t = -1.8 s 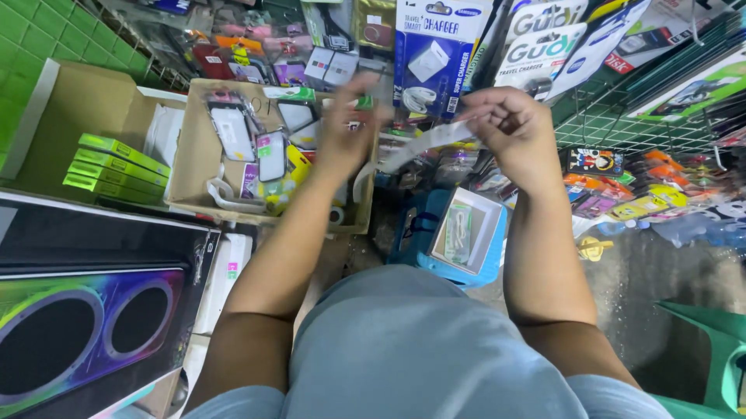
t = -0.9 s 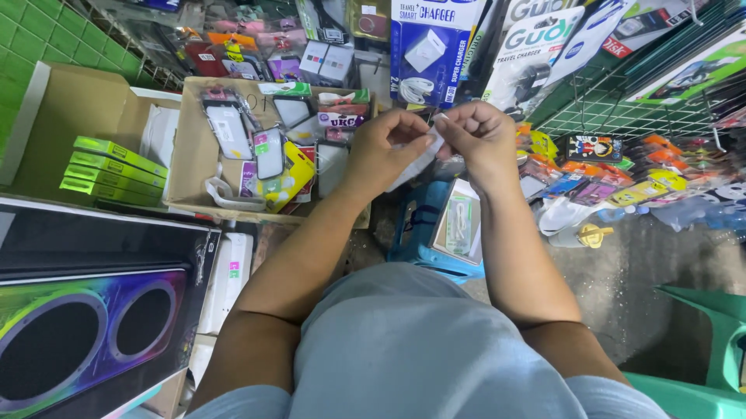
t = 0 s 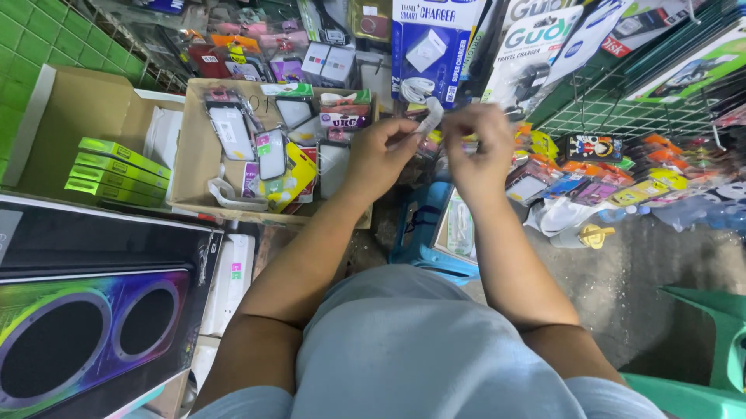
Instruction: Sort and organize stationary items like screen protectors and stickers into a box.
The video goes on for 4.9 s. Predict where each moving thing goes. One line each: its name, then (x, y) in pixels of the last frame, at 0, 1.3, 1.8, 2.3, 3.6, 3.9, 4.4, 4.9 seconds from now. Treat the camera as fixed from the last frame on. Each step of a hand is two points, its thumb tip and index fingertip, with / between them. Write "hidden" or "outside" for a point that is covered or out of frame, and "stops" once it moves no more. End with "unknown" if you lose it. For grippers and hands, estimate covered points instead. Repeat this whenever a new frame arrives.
long white strip of label stickers: (429, 119) (390, 137) (394, 139) (394, 139) (396, 156) (387, 158) (404, 174) (403, 178)
left hand: (422, 141)/(420, 131) (401, 151)/(392, 117) (399, 157)/(387, 107) (395, 160)/(394, 125) (391, 160)/(373, 96) (396, 160)/(366, 94) (395, 173)/(374, 100) (397, 179)/(385, 100)
right hand: (453, 124)/(456, 115) (464, 116)/(436, 106) (431, 140)/(408, 129) (459, 116)/(453, 104) (453, 168)/(428, 131) (450, 176)/(422, 135) (450, 176)/(420, 133) (460, 163)/(408, 134)

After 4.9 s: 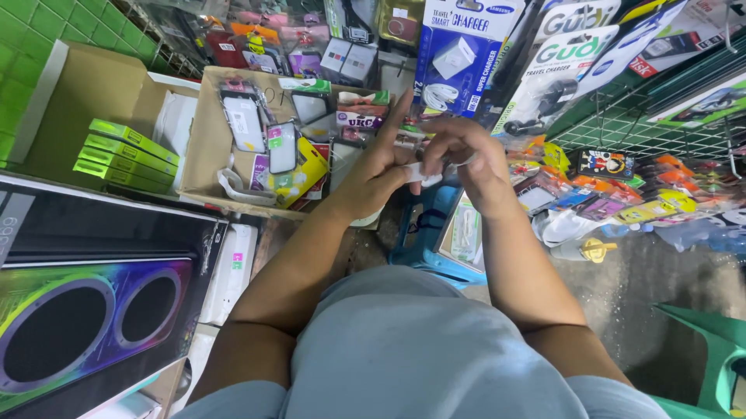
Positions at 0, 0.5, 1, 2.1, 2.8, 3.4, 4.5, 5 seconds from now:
long white strip of label stickers: (417, 173) (401, 154) (404, 161) (418, 167) (403, 154) (412, 158) (348, 153) (248, 182)
left hand: (410, 175)/(403, 94) (401, 163)/(409, 114) (408, 168)/(413, 116) (406, 160)/(379, 96) (417, 152)/(375, 79) (412, 152)/(379, 84) (337, 156)/(319, 93) (231, 98)/(191, 58)
right hand: (479, 161)/(425, 129) (531, 145)/(475, 94) (484, 159)/(476, 81) (456, 120)/(431, 98) (464, 144)/(457, 109) (469, 155)/(462, 100) (494, 146)/(480, 101) (442, 148)/(436, 119)

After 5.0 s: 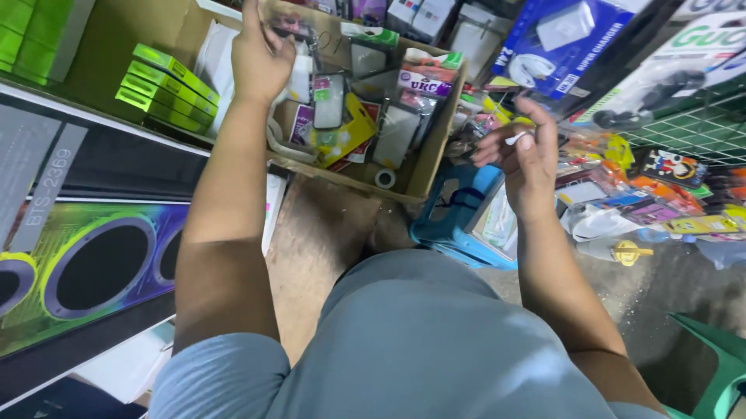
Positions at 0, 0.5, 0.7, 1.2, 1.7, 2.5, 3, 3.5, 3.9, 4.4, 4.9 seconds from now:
packaged black-rimmed phone case with pink header and yellow tag: (396, 133) (396, 133) (396, 133) (396, 133) (396, 133) (396, 133) (396, 133) (396, 133) (396, 133) (401, 130) (410, 106)
left hand: (289, 42)/outside (377, 153)/(343, 92) (382, 165)/(358, 115) (375, 144)/(358, 114) (390, 143)/(379, 115) (399, 149)/(357, 103) (388, 141)/(349, 95) (373, 132)/(354, 85) (391, 134)/(346, 85) (402, 127)/(370, 77) (397, 89)/(352, 38)
right hand: (529, 137)/(521, 101) (441, 127)/(428, 106) (404, 137)/(397, 120) (389, 144)/(394, 110) (423, 140)/(419, 127) (401, 152)/(411, 133) (408, 147)/(409, 140) (401, 121)/(430, 93) (425, 139)/(464, 108) (447, 166)/(493, 128) (458, 141)/(522, 87)

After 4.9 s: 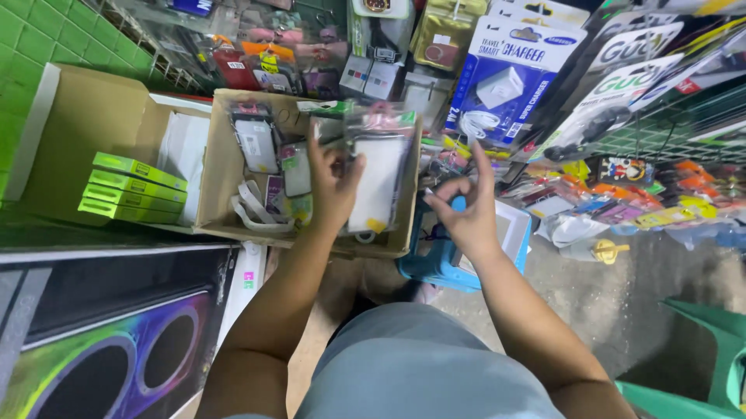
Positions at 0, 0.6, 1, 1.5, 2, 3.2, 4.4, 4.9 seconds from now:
packaged black-rimmed phone case with pink header and yellow tag: (378, 175) (435, 200) (453, 203) (422, 206) (376, 211) (307, 185) (241, 142) (241, 142)
left hand: (363, 161)/(311, 122) (418, 174)/(360, 124) (436, 181)/(380, 126) (409, 189)/(351, 144) (366, 198)/(317, 163) (305, 185)/(265, 143) (274, 202)/(243, 184) (271, 188)/(226, 143)
right hand: (430, 199)/(479, 145) (431, 191)/(486, 107) (444, 191)/(500, 106) (422, 193)/(508, 114) (384, 204)/(438, 133) (321, 178)/(362, 116) (288, 198)/(300, 149) (317, 173)/(310, 105)

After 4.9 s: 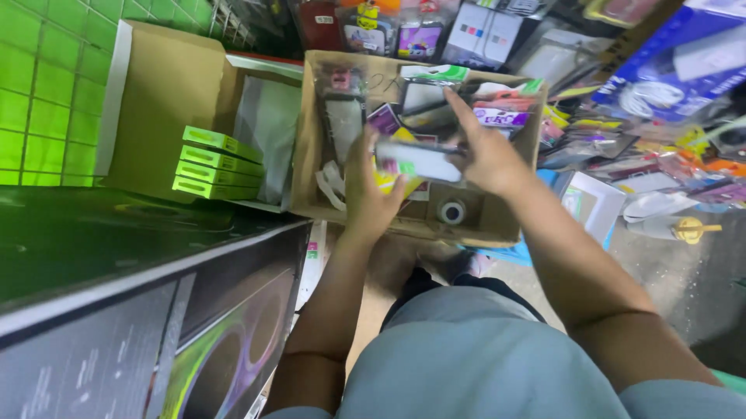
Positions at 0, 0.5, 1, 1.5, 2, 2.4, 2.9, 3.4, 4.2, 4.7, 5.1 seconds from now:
packaged black-rimmed phone case with pink header and yellow tag: (344, 120) (344, 120) (344, 120) (344, 120) (344, 120) (344, 120) (337, 96) (441, 135) outside outside outside
packaged clear phone case with green and magenta stickers: (420, 162) (435, 139) (463, 155) (467, 161) (379, 171) (339, 185) (329, 187) (390, 137) (382, 105) (412, 93) (440, 60)
left hand: (403, 176)/(367, 128) (430, 162)/(379, 122) (458, 175)/(400, 128) (456, 182)/(405, 131) (373, 194)/(315, 172) (338, 207)/(277, 193) (326, 197)/(285, 177) (390, 142)/(347, 103) (389, 115)/(309, 85) (414, 105)/(331, 57) (425, 99)/(342, 61)
right hand: (450, 159)/(459, 82) (514, 139)/(521, 121) (492, 153)/(496, 145) (479, 153)/(499, 146) (445, 136)/(447, 115) (366, 130)/(376, 101) (339, 116)/(346, 99) (431, 126)/(449, 90) outside outside (464, 67)/(479, 59)

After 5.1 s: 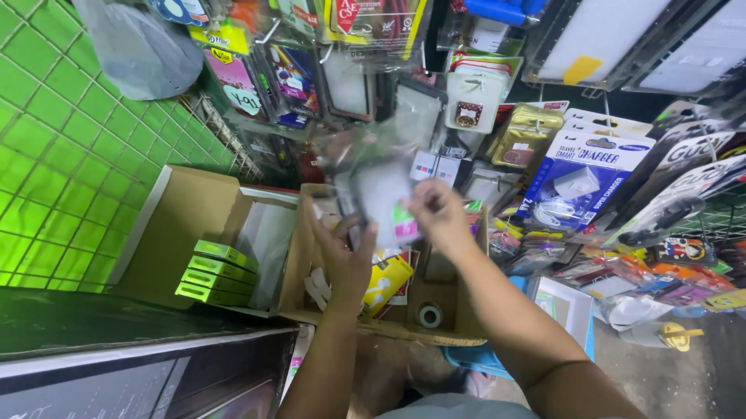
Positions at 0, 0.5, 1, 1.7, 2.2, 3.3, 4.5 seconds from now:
packaged clear phone case with green and magenta stickers: (385, 200) (415, 138) (414, 128) hidden hidden hidden hidden
packaged phone case with white barcode label and yellow tag: (346, 186) (346, 211) (363, 215) (412, 150) (414, 146) (432, 149) hidden
packaged pink-rimmed phone case with barcode and yellow tag: hidden hidden hidden (328, 217) (328, 217) (328, 217) (408, 143)
left hand: (374, 228)/(312, 202) (354, 230)/(293, 209) (368, 234)/(312, 207) (370, 251)/(319, 214) (358, 267)/(313, 235) (335, 296)/(317, 280) (402, 235)/(382, 202)
right hand: (404, 203)/(415, 199) (427, 149)/(440, 147) (420, 196)/(415, 203) (429, 163)/(442, 154) (427, 159)/(444, 149) (342, 230)/(346, 214) (434, 128)/(444, 90)

